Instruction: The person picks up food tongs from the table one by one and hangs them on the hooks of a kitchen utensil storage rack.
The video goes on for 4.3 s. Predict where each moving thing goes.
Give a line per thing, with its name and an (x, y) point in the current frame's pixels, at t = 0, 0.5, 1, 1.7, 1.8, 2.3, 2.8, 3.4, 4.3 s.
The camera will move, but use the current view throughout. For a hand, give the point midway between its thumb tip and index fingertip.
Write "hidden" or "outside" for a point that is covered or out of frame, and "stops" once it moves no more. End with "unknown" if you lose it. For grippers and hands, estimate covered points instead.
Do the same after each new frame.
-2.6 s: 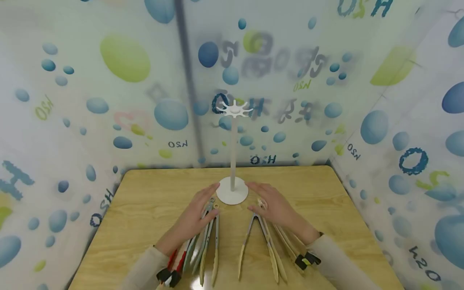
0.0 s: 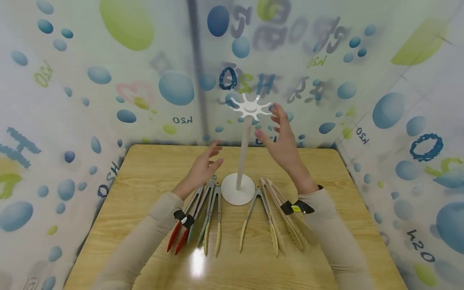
red tongs: (189, 213) (189, 213) (186, 216) (187, 215) (186, 215) (180, 210) (184, 179) (195, 157) (213, 143)
left hand: (218, 150) (194, 170) (193, 192) (194, 195) (194, 195) (186, 185) (187, 154) (195, 134) (214, 124)
right hand: (260, 117) (246, 112) (244, 113) (245, 112) (245, 112) (247, 112) (247, 113) (246, 113) (242, 117)

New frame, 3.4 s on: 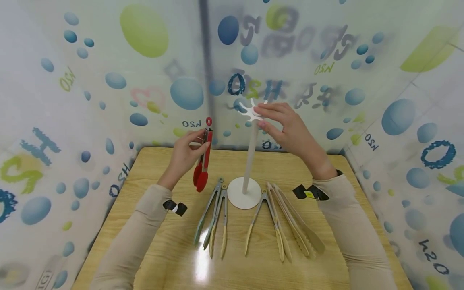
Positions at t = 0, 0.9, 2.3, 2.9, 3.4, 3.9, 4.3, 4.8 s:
red tongs: (204, 158) (222, 144) (236, 147) stops
left hand: (204, 137) (222, 127) (235, 130) (236, 130) (235, 130) (219, 139) (211, 178) (208, 197)

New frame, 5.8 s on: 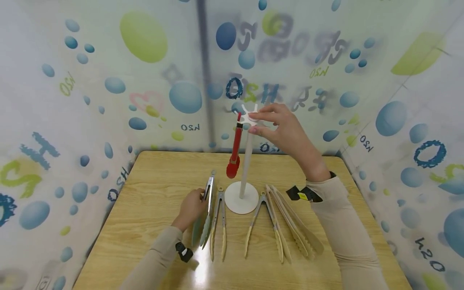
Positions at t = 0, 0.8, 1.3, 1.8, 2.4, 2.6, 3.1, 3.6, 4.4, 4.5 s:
green-tipped steel tongs: (206, 208) (213, 173) (218, 161) (220, 157) (222, 155) (224, 155) (228, 154) stops
left hand: (202, 196) (207, 167) (211, 156) (213, 154) (216, 152) (218, 152) (220, 152) (221, 152) stops

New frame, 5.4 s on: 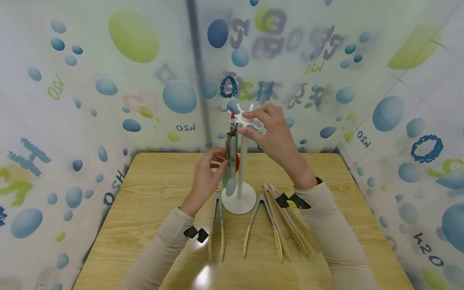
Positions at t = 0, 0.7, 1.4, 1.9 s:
left hand: (224, 156) (218, 153) (209, 184) (216, 207)

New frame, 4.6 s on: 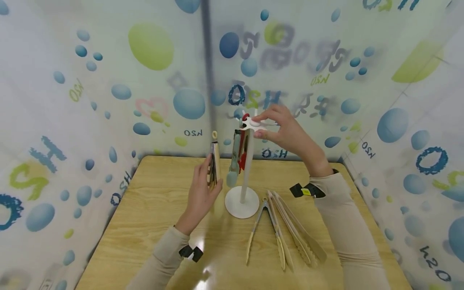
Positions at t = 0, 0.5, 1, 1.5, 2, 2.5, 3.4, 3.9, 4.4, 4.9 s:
yellow-tipped steel tongs: (215, 169) (221, 159) (226, 158) (229, 157) (236, 158) (238, 157) (240, 156) (247, 161) stops
left hand: (212, 167) (218, 161) (222, 160) (226, 160) (230, 161) (229, 160) (231, 157) (231, 156) (231, 154) (236, 138)
right hand: (250, 129) (248, 128) (246, 129) (244, 129) (245, 128) (244, 128) (261, 133) (282, 181) (285, 211) (285, 217)

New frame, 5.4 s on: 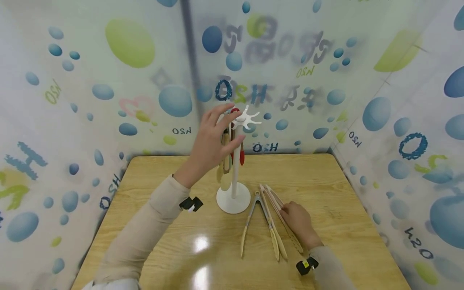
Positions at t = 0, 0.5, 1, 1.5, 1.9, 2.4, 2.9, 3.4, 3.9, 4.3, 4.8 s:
beige plastic tongs: (286, 214) (286, 215) (291, 214) (289, 214) (288, 213) (288, 211) (288, 201) (286, 175) (282, 149) (269, 138) (258, 135)
right hand: (277, 211) (276, 212) (283, 212) (280, 213) (279, 202) (279, 198) (281, 187) (280, 163) (276, 133) (265, 125) (255, 123)

